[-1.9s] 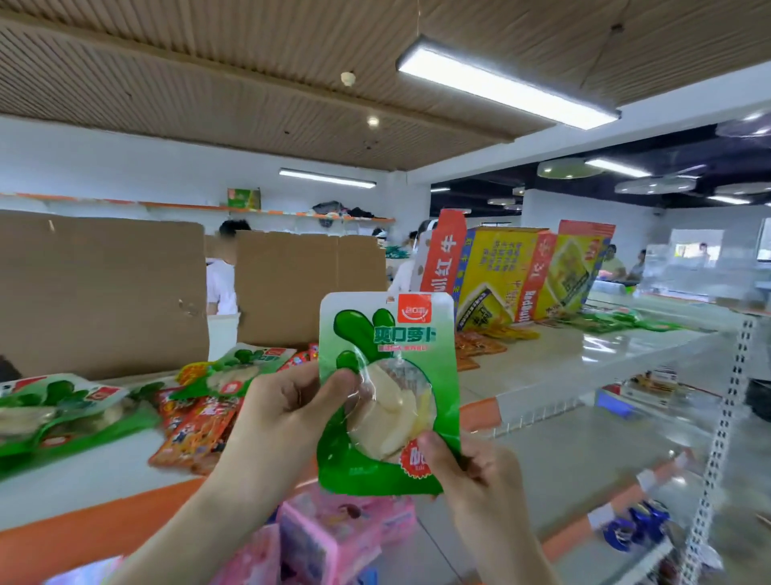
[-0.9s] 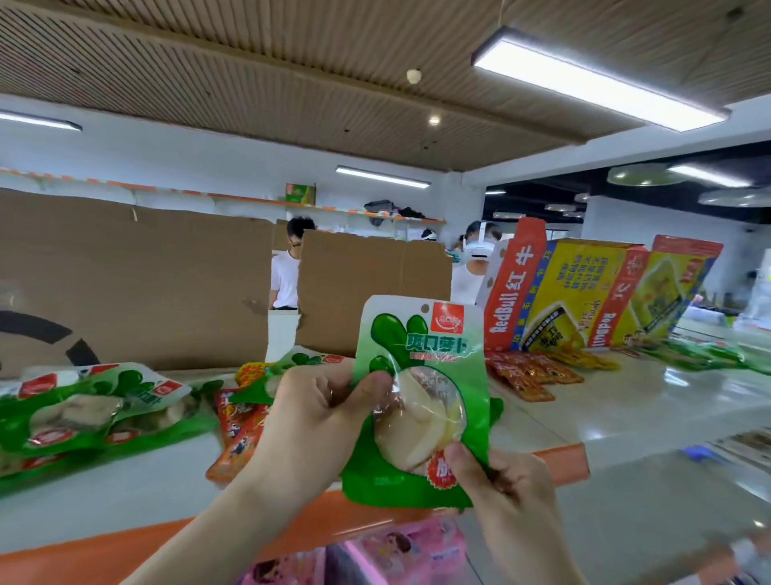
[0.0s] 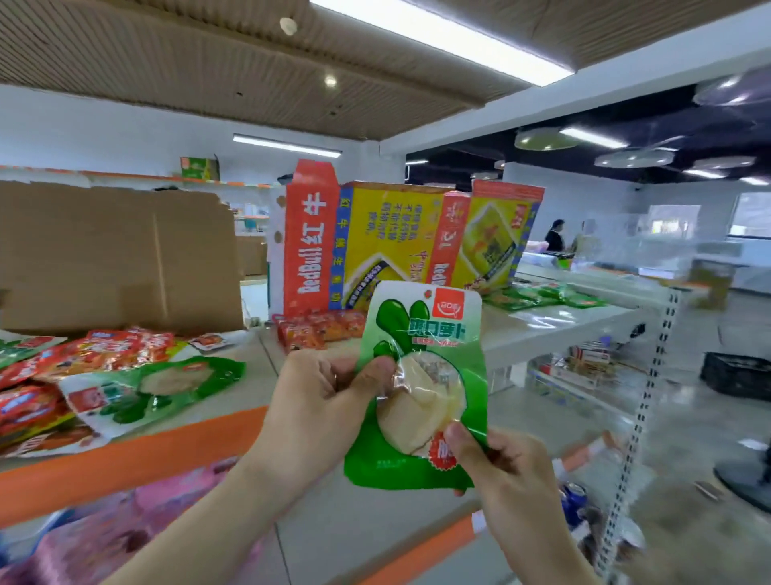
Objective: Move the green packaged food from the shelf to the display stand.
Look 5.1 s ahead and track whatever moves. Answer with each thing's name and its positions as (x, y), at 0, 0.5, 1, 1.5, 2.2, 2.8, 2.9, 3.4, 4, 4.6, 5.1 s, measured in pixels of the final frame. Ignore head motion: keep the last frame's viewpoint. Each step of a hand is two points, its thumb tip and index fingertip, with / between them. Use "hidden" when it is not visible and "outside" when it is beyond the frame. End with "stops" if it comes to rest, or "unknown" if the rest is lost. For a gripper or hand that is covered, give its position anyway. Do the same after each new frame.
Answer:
green pickled radish packet: (419, 386) (607, 387) (673, 338) (630, 321) (601, 265) (578, 289) (577, 290) (573, 293) stops
left hand: (388, 359)/(409, 377) (581, 362)/(612, 376) (653, 314)/(668, 330) (613, 304)/(608, 324) (572, 257)/(581, 261) (552, 272)/(558, 280) (553, 274)/(558, 282) (539, 288)/(544, 292) (535, 290)/(542, 295) (538, 293)/(544, 297) (536, 295)/(542, 301)
right hand: (442, 432)/(435, 468) (627, 426)/(615, 453) (689, 359)/(692, 396) (632, 340)/(635, 360) (595, 277)/(611, 292) (572, 297)/(585, 299) (575, 297)/(573, 298) (575, 295)/(581, 301) (576, 294)/(591, 300) (576, 292)/(583, 296) (580, 295)/(592, 295)

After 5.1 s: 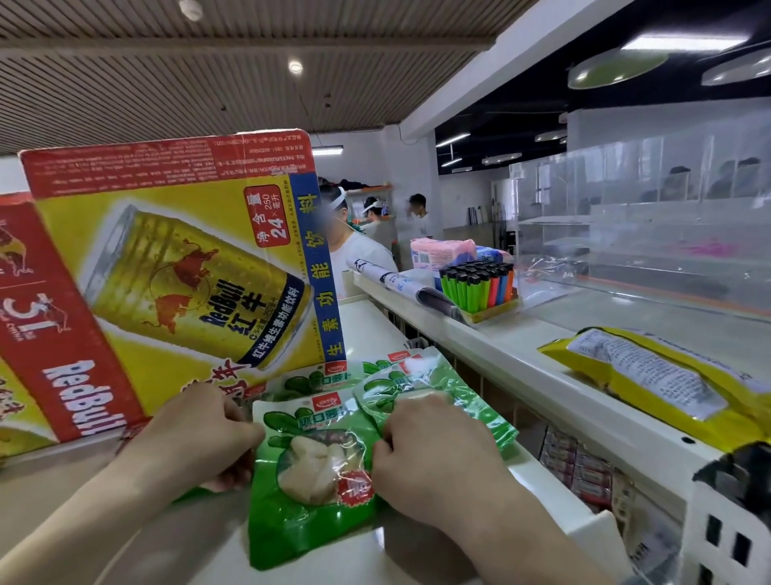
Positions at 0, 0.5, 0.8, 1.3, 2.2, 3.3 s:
green pickled radish packet: (316, 473) (317, 467) (314, 470) (314, 468) (316, 469) outside
left hand: (256, 436)/(250, 465) (260, 430)/(255, 466) (259, 433)/(254, 469) (253, 432)/(251, 466) (269, 401)/(248, 440) outside
right hand: (376, 436)/(403, 443) (383, 437)/(400, 442) (376, 416)/(396, 439) (387, 422)/(379, 400) (374, 402)/(360, 371) outside

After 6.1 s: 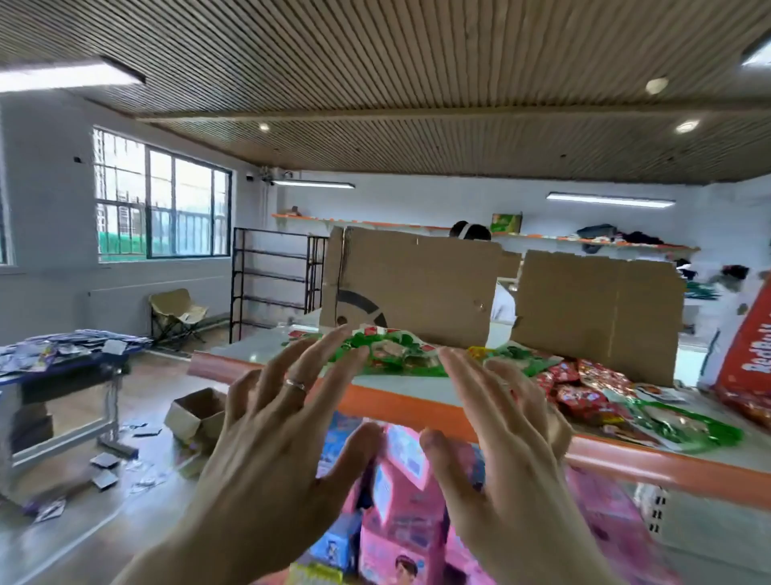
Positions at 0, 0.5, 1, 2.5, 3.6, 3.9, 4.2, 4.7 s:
green pickled radish packet: hidden (326, 341) (326, 341) (292, 332) (270, 304) (248, 310) (251, 311) (232, 307)
right hand: (428, 432)/(444, 343) (465, 402)/(479, 342) (456, 379)/(467, 340) (292, 345)/(296, 329) (302, 297)/(305, 303) (262, 312)/(265, 316) (263, 317)/(279, 328) (240, 326)/(249, 304)

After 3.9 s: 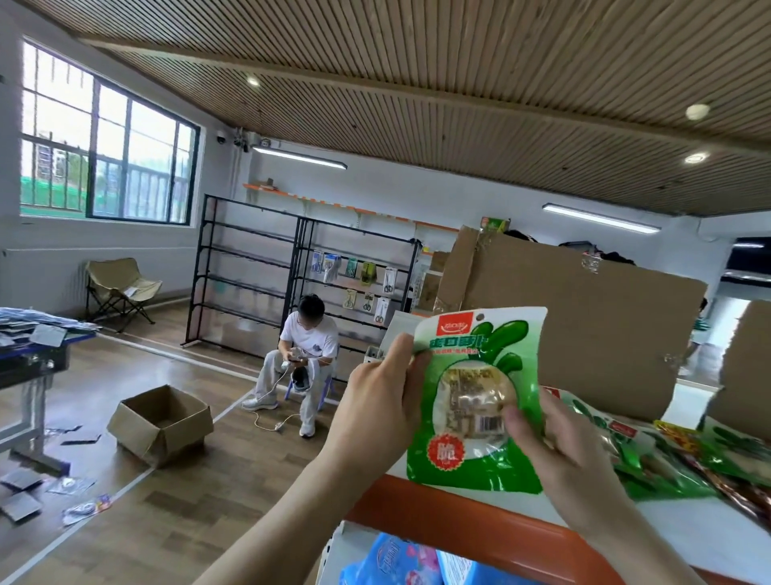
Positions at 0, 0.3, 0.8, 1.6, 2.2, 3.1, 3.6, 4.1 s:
green pickled radish packet: (476, 400) (480, 404) (448, 395) (481, 414) outside hidden hidden hidden
left hand: (432, 353)/(423, 368) (434, 354)/(415, 353) (421, 355)/(425, 387) (446, 368)/(440, 368) outside unknown
right hand: (499, 406)/(487, 407) (518, 422)/(500, 425) (466, 437)/(461, 382) (516, 454)/(532, 499) outside unknown

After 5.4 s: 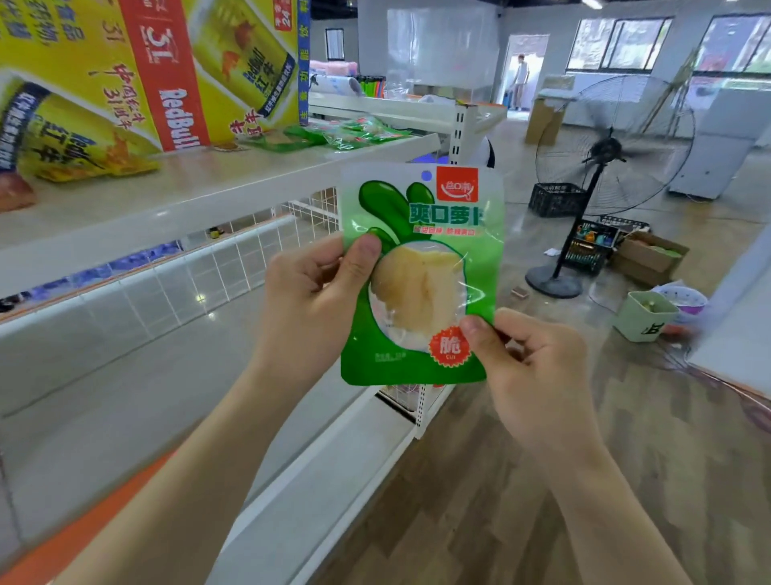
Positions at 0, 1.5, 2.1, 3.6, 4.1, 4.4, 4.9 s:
green pickled radish packet: (419, 275) (424, 147) (358, 102) (297, 141) (297, 136) (297, 138) (302, 133)
left hand: (372, 240)/(391, 269) (402, 134)/(405, 151) (328, 90)/(330, 119) (256, 134)/(255, 148) (259, 129)/(255, 145) (262, 127)/(254, 144) (308, 124)/(297, 125)
right hand: (464, 318)/(493, 376) (441, 168)/(437, 190) (377, 126)/(386, 151) (312, 127)/(313, 129) (306, 125)/(323, 125) (308, 130)/(324, 131) (307, 130)/(299, 126)

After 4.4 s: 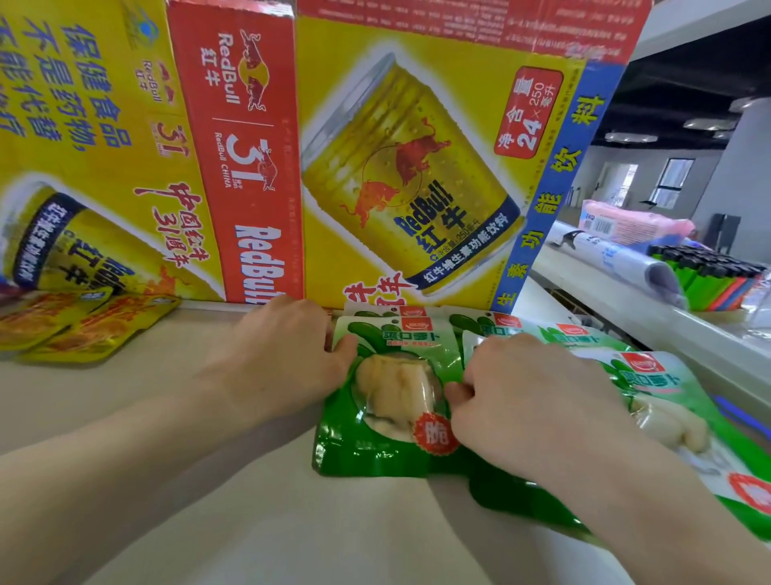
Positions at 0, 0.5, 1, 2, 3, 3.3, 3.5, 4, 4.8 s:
green pickled radish packet: (392, 393) (397, 397) (394, 397) (385, 410) (385, 410) (385, 410) (385, 410) (385, 410) hidden
left hand: (359, 327)/(310, 360) (420, 388)/(428, 351) (422, 390)/(431, 344) (418, 330)/(416, 285) (440, 287)/(418, 189) (530, 551)/(502, 286) unknown
right hand: (442, 377)/(479, 401) (432, 382)/(434, 354) (435, 376)/(450, 366) (420, 317)/(426, 266) (473, 353)/(503, 255) (547, 553)/(597, 323) unknown

